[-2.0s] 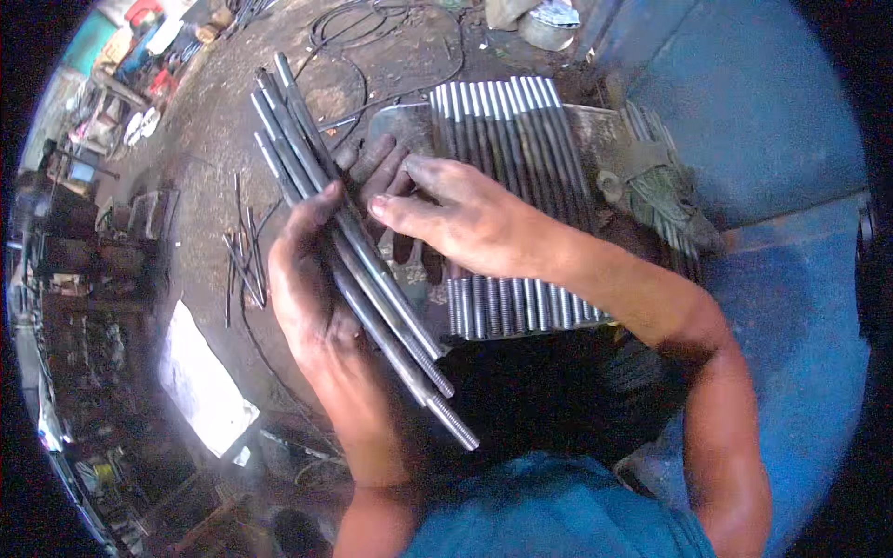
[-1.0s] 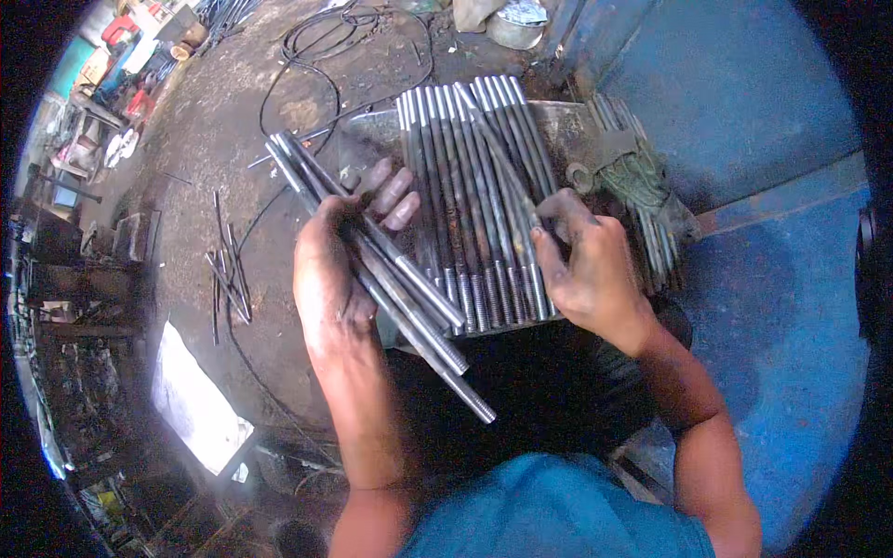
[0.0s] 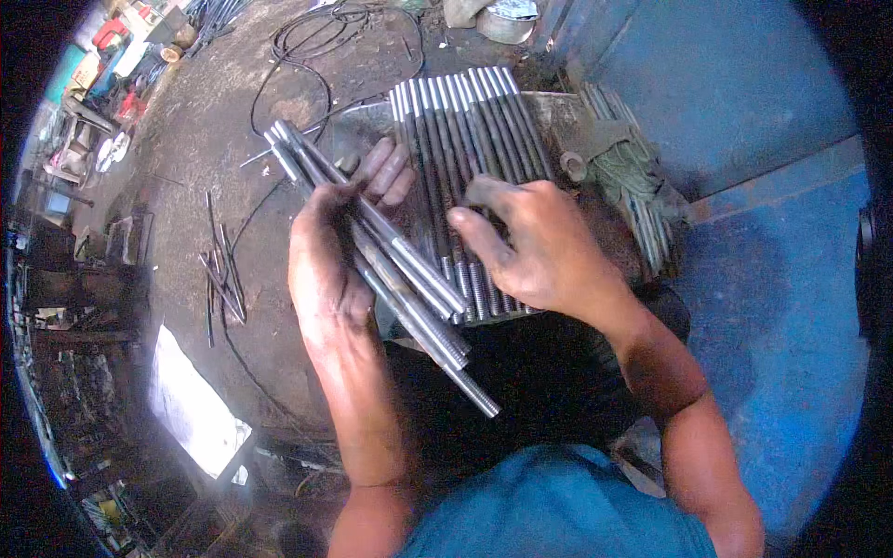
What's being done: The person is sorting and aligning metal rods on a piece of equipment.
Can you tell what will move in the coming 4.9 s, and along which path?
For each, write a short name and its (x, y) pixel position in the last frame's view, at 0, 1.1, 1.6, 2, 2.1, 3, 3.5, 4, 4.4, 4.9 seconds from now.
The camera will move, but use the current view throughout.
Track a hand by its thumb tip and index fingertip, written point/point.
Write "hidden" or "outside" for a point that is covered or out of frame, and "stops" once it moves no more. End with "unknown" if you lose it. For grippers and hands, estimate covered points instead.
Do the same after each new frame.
bundle of threaded metal rods: (374, 255) (376, 257) (367, 260) (363, 258) (366, 258) (403, 229) (374, 240) (367, 240) (366, 238) (384, 236)
threaded metal rod: hidden hidden hidden hidden hidden (417, 205) (497, 198) (485, 203) (490, 198) hidden
threaded metal rod: hidden hidden hidden hidden hidden hidden (370, 253) (364, 253) (362, 252) (390, 254)
left hand: (348, 183)/(376, 151) (333, 184)/(352, 166) (320, 186)/(337, 172) (320, 188)/(334, 173) (323, 187)/(336, 171) (396, 189)/(417, 140) (342, 176)/(361, 155) (332, 183)/(348, 153) (333, 182)/(355, 153) (358, 176)/(388, 139)
right hand: (470, 225)/(487, 220) (515, 221)/(524, 203) (504, 219)/(499, 173) (520, 300)/(491, 257) (526, 313)/(488, 267) (433, 237)/(452, 249) (514, 235)/(532, 249) (494, 240)/(511, 243) (499, 233)/(512, 232) (390, 233)/(417, 232)

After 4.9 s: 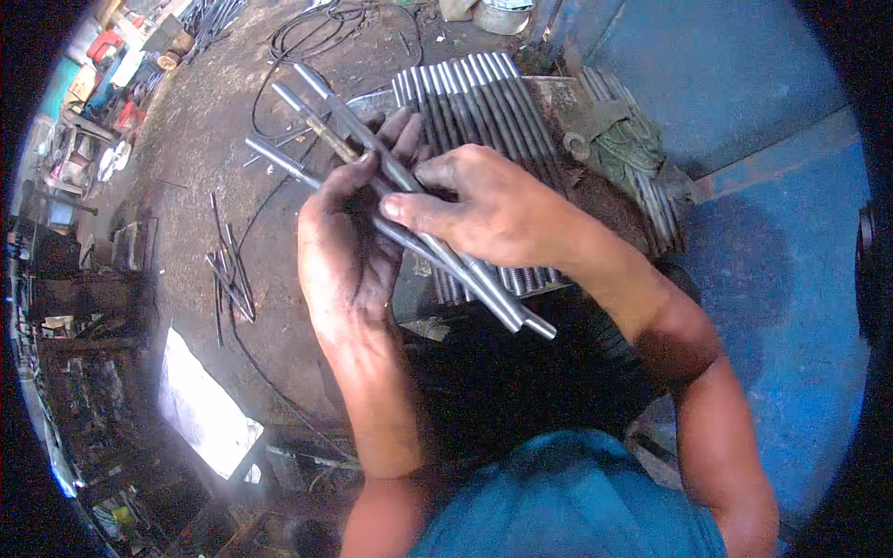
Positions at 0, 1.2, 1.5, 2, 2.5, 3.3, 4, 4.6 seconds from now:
bundle of threaded metal rods: (391, 216) (349, 253) (360, 247) hidden hidden hidden hidden hidden
threaded metal rod: (412, 188) (480, 173) hidden hidden hidden hidden hidden hidden
yellow-stained threaded metal rod: (384, 188) (349, 247) (360, 240) (474, 164) (466, 176) (476, 174) stops
threaded metal rod: (398, 234) (349, 260) (357, 254) (339, 259) (323, 271) (384, 207) (418, 151) (422, 170)
left hand: (364, 156)/(391, 123) (297, 185)/(323, 142) (322, 175)/(339, 137) (244, 190)/(294, 156) (207, 219)/(245, 201) (311, 100)/(336, 97) (394, 73)/(377, 89) (415, 83)/(395, 93)
right hand: (398, 209)/(424, 211) (481, 192)/(482, 148) (440, 179)/(457, 174) (498, 206)/(500, 193) (484, 221)/(484, 183) (480, 170)/(488, 172) (507, 183)/(501, 176) (497, 192)/(491, 183)

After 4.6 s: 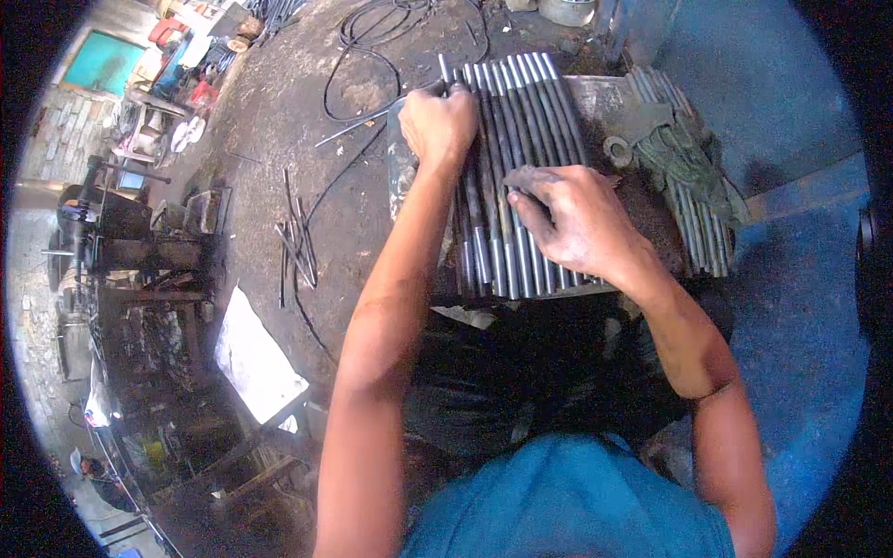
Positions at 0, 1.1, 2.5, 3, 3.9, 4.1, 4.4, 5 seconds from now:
bundle of threaded metal rods: hidden hidden hidden (362, 238) (390, 233) (384, 252) (371, 235) (358, 238)
left hand: (457, 86)/(442, 94) (470, 105)/(450, 107) (446, 39)/(437, 39) (296, 185)/(299, 187) (447, 201)/(441, 194) (443, 194)/(437, 191) (439, 245)/(429, 236) (426, 222)/(407, 206)
right hand: (518, 198)/(516, 187) (519, 201)/(520, 190) (513, 212)/(498, 158) (365, 136)/(352, 113) (385, 185)/(394, 172) (370, 199)/(379, 185) (382, 182)/(388, 173) (377, 184)/(384, 175)

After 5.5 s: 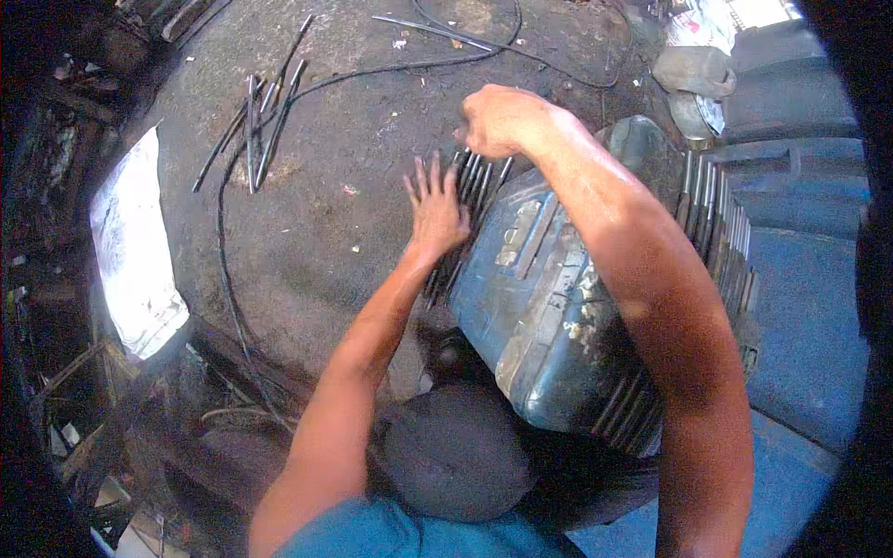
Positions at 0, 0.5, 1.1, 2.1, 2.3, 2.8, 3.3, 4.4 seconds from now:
bundle of threaded metal rods: (458, 220) (445, 215) (442, 223) (456, 213) (462, 212) (440, 197) (423, 199) (667, 267)
left hand: (464, 216)/(462, 172) (463, 222)/(466, 180) (468, 187)/(495, 173) (461, 219)/(452, 171) (451, 218)/(441, 169) (430, 214)/(403, 162) (411, 198)/(395, 169) (345, 26)/(367, 15)
right hand: (474, 138)/(478, 130) (457, 135)/(478, 127) (453, 137)/(475, 130) (460, 135)/(472, 129) (455, 136)/(473, 130) (464, 136)/(471, 131) (462, 140)/(466, 135) outside

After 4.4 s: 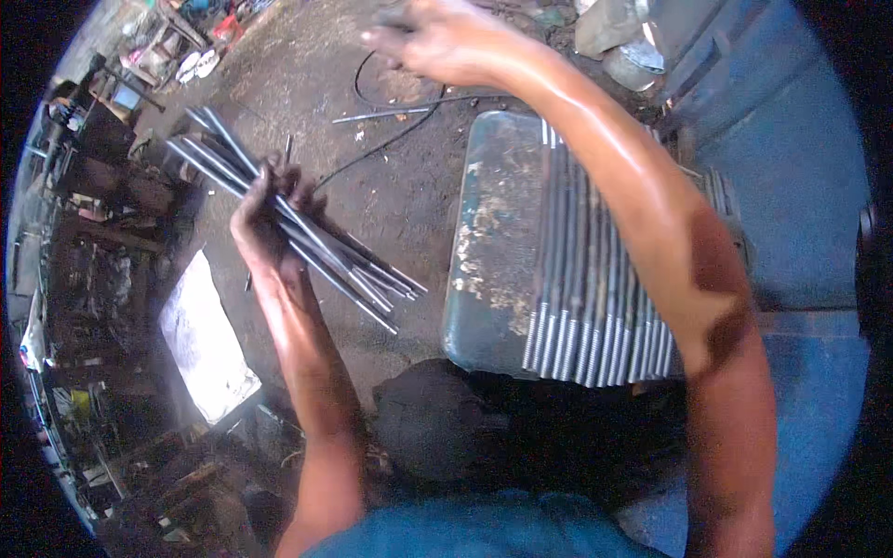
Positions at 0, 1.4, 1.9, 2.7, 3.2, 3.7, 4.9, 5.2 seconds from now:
bundle of threaded metal rods: (293, 220) (474, 98) (460, 157) (470, 171) (472, 167) (460, 167) (491, 186) (452, 170)
threaded metal rod: hidden (586, 91) (567, 205) (566, 232) (565, 234) hidden hidden hidden
threaded metal rod: hidden hidden hidden hidden hidden hidden (595, 173) (574, 212)
left hand: (258, 184)/(270, 169) (529, 110)/(517, 111) (488, 115)/(492, 132) (503, 119)/(500, 132) (506, 116)/(506, 132) (485, 116)/(489, 131) (514, 120)/(526, 128) (452, 99)/(473, 109)
right hand: (358, 54)/(383, 49) (593, 31)/(597, 10) (570, 122)/(584, 98) (558, 164)/(562, 158) (545, 168)/(547, 166) (532, 101)/(556, 99) (602, 70)/(604, 98) (575, 135)/(590, 147)

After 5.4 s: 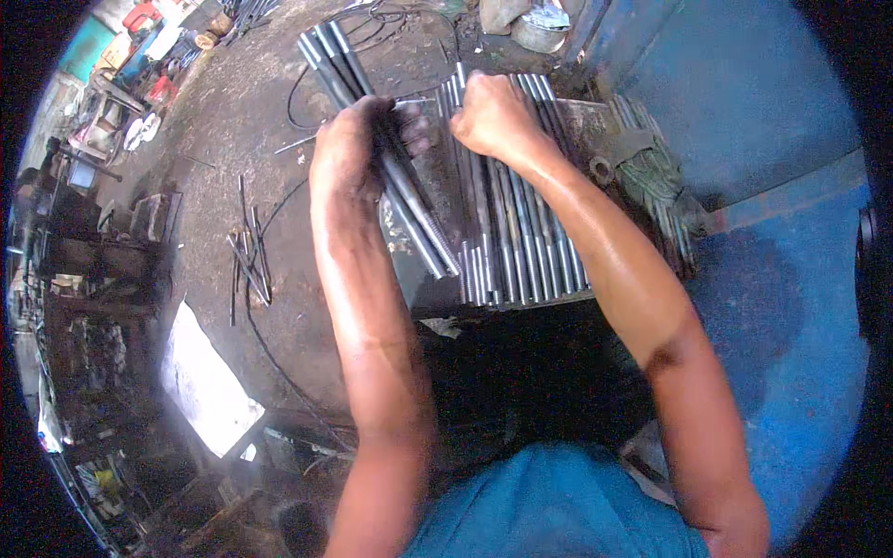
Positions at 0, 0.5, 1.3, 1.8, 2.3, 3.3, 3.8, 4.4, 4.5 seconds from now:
bundle of threaded metal rods: (380, 151) (384, 148) (423, 154) (429, 147) (396, 160) (391, 158) (428, 156) (404, 160) (394, 162)
threaded metal rod: hidden hidden hidden (448, 135) (515, 142) (493, 190) hidden hidden hidden
threaded metal rod: hidden hidden hidden hidden hidden hidden (455, 117) (510, 125) (533, 139)
left hand: (374, 97)/(393, 103) (381, 95)/(399, 102) (407, 95)/(423, 99) (425, 93)/(434, 93) (375, 95)/(391, 90) (385, 97)/(395, 88) (424, 89)/(437, 91) (381, 78)/(404, 69) (365, 83)/(388, 74)
right hand: (462, 112)/(475, 107) (461, 123)/(469, 114) (432, 72)/(451, 86) (438, 102)/(430, 103) (507, 95)/(512, 113) (470, 124)/(483, 113) (443, 116)/(457, 124) (502, 56)/(513, 59) (513, 68)/(521, 70)

